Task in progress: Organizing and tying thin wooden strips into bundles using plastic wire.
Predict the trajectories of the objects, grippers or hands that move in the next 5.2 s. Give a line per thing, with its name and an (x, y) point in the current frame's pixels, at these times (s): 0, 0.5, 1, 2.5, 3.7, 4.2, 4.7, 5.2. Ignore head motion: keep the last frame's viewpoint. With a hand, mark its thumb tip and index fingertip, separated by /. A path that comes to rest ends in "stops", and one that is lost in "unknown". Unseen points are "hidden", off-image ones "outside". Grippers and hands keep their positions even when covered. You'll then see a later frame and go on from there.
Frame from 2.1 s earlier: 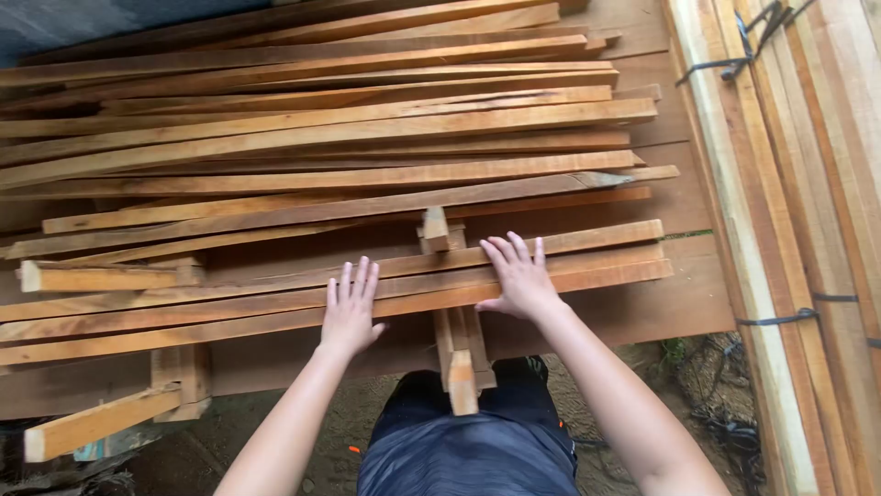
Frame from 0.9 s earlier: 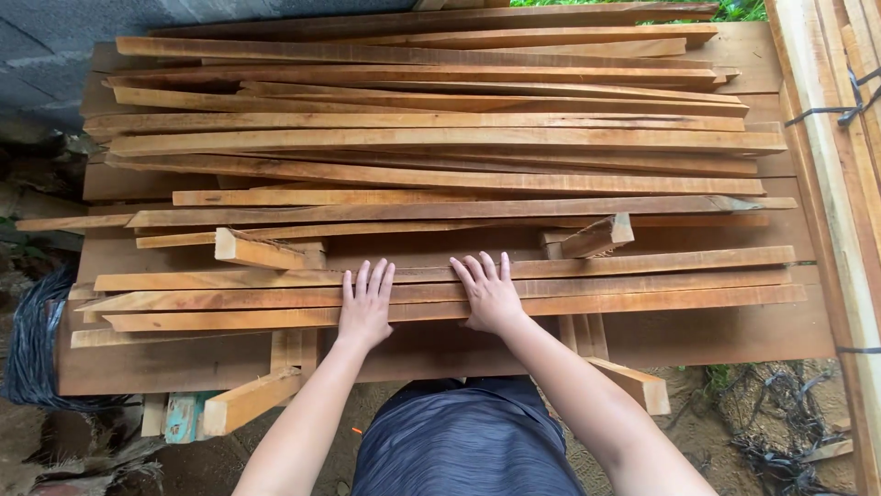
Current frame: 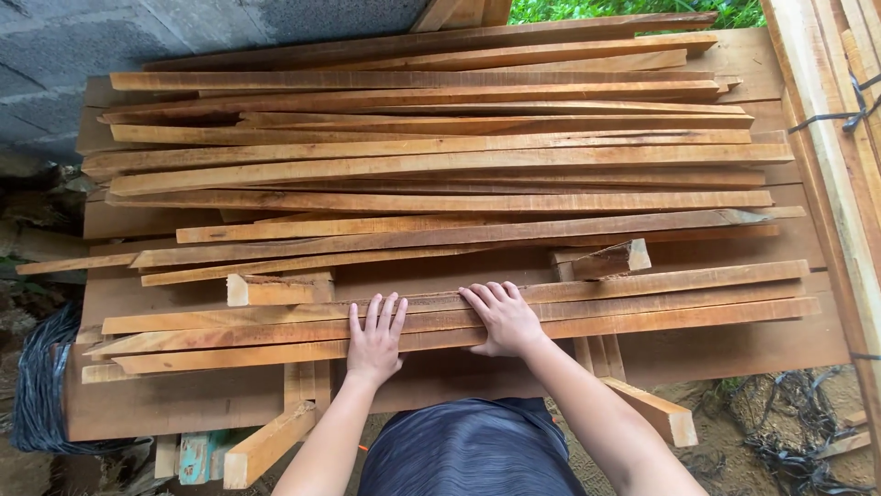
bundle of thin wooden strips: (447, 320) (442, 323) (423, 342) (398, 322) (384, 323) (433, 328) (425, 317) (435, 319)
left hand: (395, 356)/(403, 301) (452, 353)/(445, 348) (439, 329)/(446, 326) (148, 375)/(204, 349) (184, 354)/(136, 374) (365, 373)/(356, 318) (417, 346)/(429, 283) (410, 347)/(429, 288)
right hand: (477, 351)/(465, 290) (454, 334)/(467, 296) (457, 331)/(457, 304) (181, 343)/(219, 312) (186, 341)/(182, 311) (451, 358)/(459, 289) (459, 349)/(452, 280) (458, 350)/(455, 286)

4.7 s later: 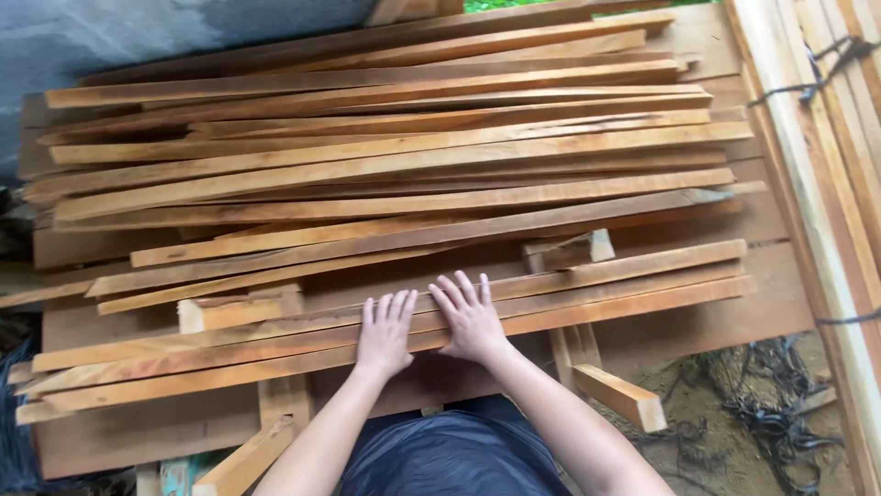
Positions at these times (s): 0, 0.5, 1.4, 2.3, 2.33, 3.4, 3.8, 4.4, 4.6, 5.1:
bundle of thin wooden strips: (410, 324) (419, 327) (422, 333) (431, 318) (433, 319) (388, 299) (397, 313) stops
strand of black plastic wire: hidden hidden hidden hidden hidden hidden hidden (10, 421) (15, 439) (197, 407)
left hand: (403, 354)/(411, 291) (396, 355)/(412, 296) (404, 334)/(420, 308) (406, 359)/(405, 298) (403, 360)/(401, 301) (115, 429)/(105, 405) (12, 450)/outside (26, 465)/(18, 464) (34, 484)/(38, 481) (124, 462)/(133, 458)
right hand: (444, 355)/(433, 287) (442, 356)/(436, 293) (450, 336)/(422, 308) (420, 352)/(421, 295) (416, 353)/(416, 298) (181, 387)/(191, 337) outside/(9, 460) outside/(21, 430) outside/(0, 430) (142, 339)/(168, 337)

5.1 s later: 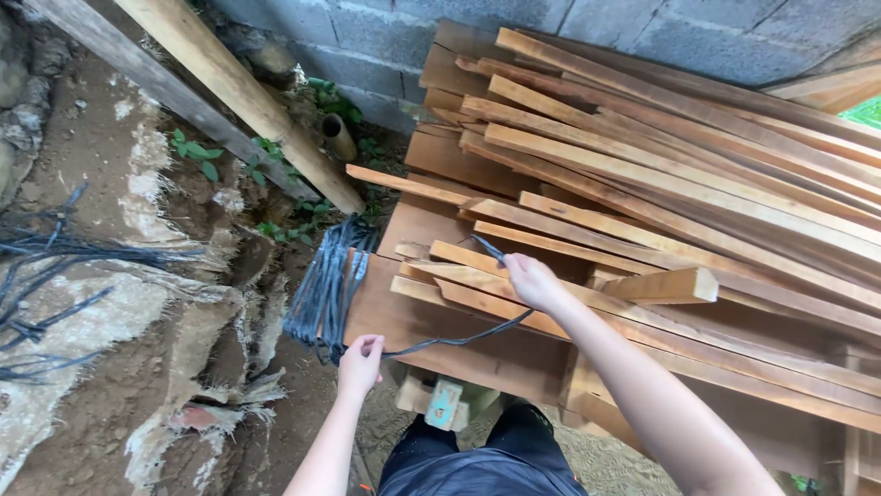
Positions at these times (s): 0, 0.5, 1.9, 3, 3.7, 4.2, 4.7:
bundle of thin wooden strips: (716, 361) (716, 361) (695, 365) (710, 342) stops
strand of black plastic wire: (482, 333) (551, 326) (562, 325) (557, 336) (562, 278) (557, 260) (533, 241)
left hand: (382, 342)/(380, 342) (481, 335)/(483, 330) (488, 323)/(511, 308) (512, 331)/(504, 326) (555, 319)/(550, 314) (549, 285)/(552, 281) (555, 277)/(560, 281)
right hand: (505, 258)/(501, 266) (539, 262)/(537, 268) (511, 258)/(527, 270) (584, 309)/(579, 305) (582, 244)/(571, 246) (571, 220)/(563, 224) (531, 245)/(516, 245)

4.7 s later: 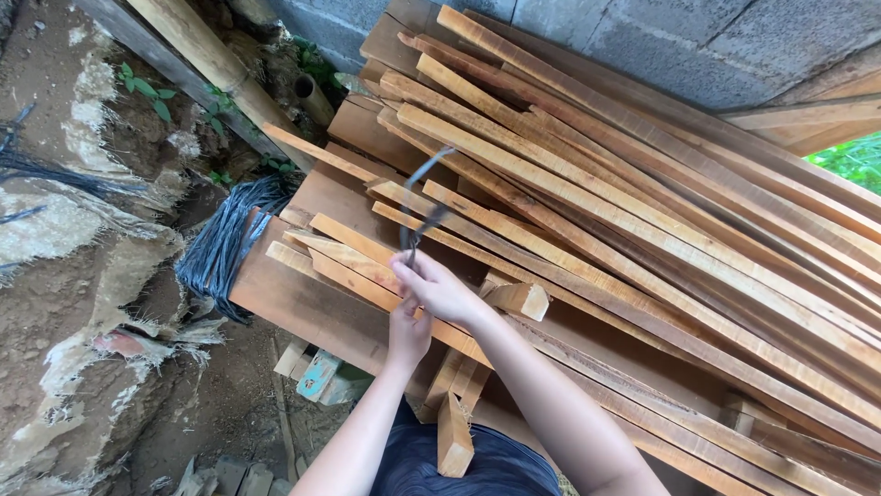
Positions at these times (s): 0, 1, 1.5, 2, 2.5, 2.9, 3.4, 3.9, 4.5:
strand of black plastic wire: (412, 259) (426, 280) (394, 285) (402, 272) (438, 302) (439, 306) (441, 292) (439, 285) (437, 297)
left hand: (434, 300)/(439, 305) (447, 319)/(445, 318) (459, 289)/(459, 286) (465, 289)/(463, 288) (468, 252)/(466, 251) (468, 266)/(456, 261) (448, 300)/(437, 298) (435, 288)/(432, 299) (438, 300)/(435, 299)
right hand: (396, 265)/(390, 261) (453, 280)/(449, 278) (457, 285)/(448, 286) (455, 289)/(448, 282) (451, 286)/(449, 289) (453, 280)/(451, 291) (454, 274)/(450, 285) (446, 300)/(445, 290) (452, 301)/(444, 301)

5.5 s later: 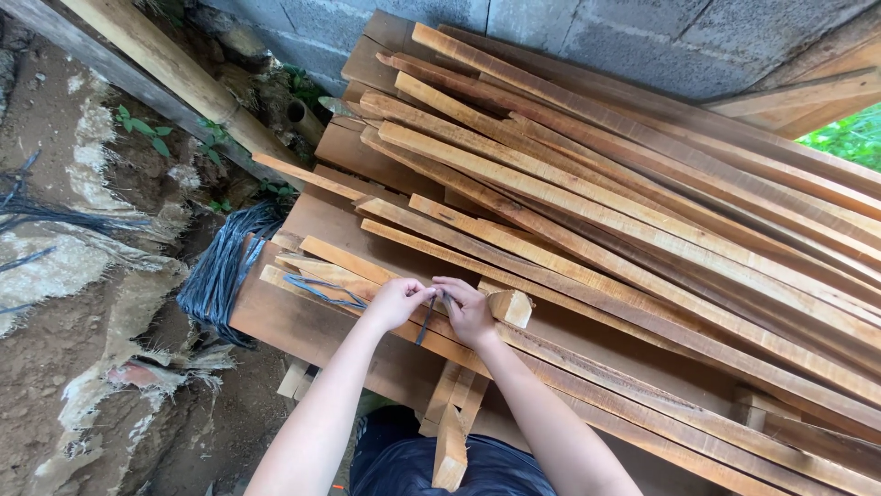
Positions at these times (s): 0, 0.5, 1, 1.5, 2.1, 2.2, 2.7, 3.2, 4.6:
left hand: (431, 294)/(427, 302) (430, 307)/(421, 328) (420, 304)/(413, 325) (425, 280)/(417, 291) (423, 287)/(417, 295) (423, 286)/(419, 294) (414, 301)/(420, 315) (420, 300)/(417, 329) (430, 292)/(425, 307)
right hand: (440, 291)/(431, 289) (444, 275)/(444, 289) (440, 274)/(436, 286) (436, 273)/(437, 287) (436, 277)/(441, 291) (436, 277)/(442, 293) (439, 270)/(433, 288) (432, 261)/(425, 276) (441, 263)/(431, 274)

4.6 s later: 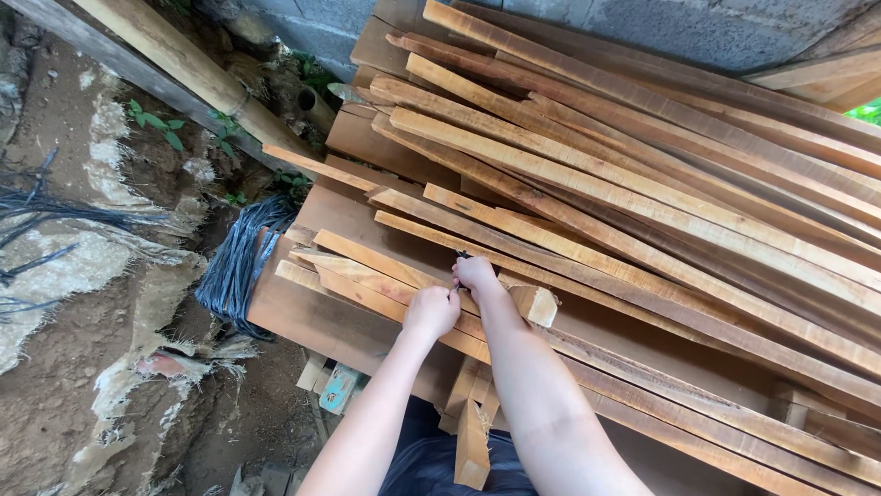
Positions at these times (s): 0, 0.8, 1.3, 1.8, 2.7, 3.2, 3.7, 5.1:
strand of black plastic wire: (456, 287) (453, 297) (451, 306) (453, 307) (459, 293) (461, 294) (457, 293) (454, 287)
left hand: (453, 293)/(448, 308) (452, 305)/(453, 332) (453, 310)/(446, 333) (450, 309)/(454, 330) (457, 298)/(457, 321) (458, 300)/(458, 320) (452, 300)/(460, 323) (429, 237)/(427, 239)
right hand: (460, 258)/(451, 270) (458, 269)/(449, 278) (454, 292)/(452, 299) (455, 276)/(460, 285) (460, 290)/(457, 298) (465, 268)/(457, 277) (458, 268)/(451, 277) (454, 262)/(456, 279)

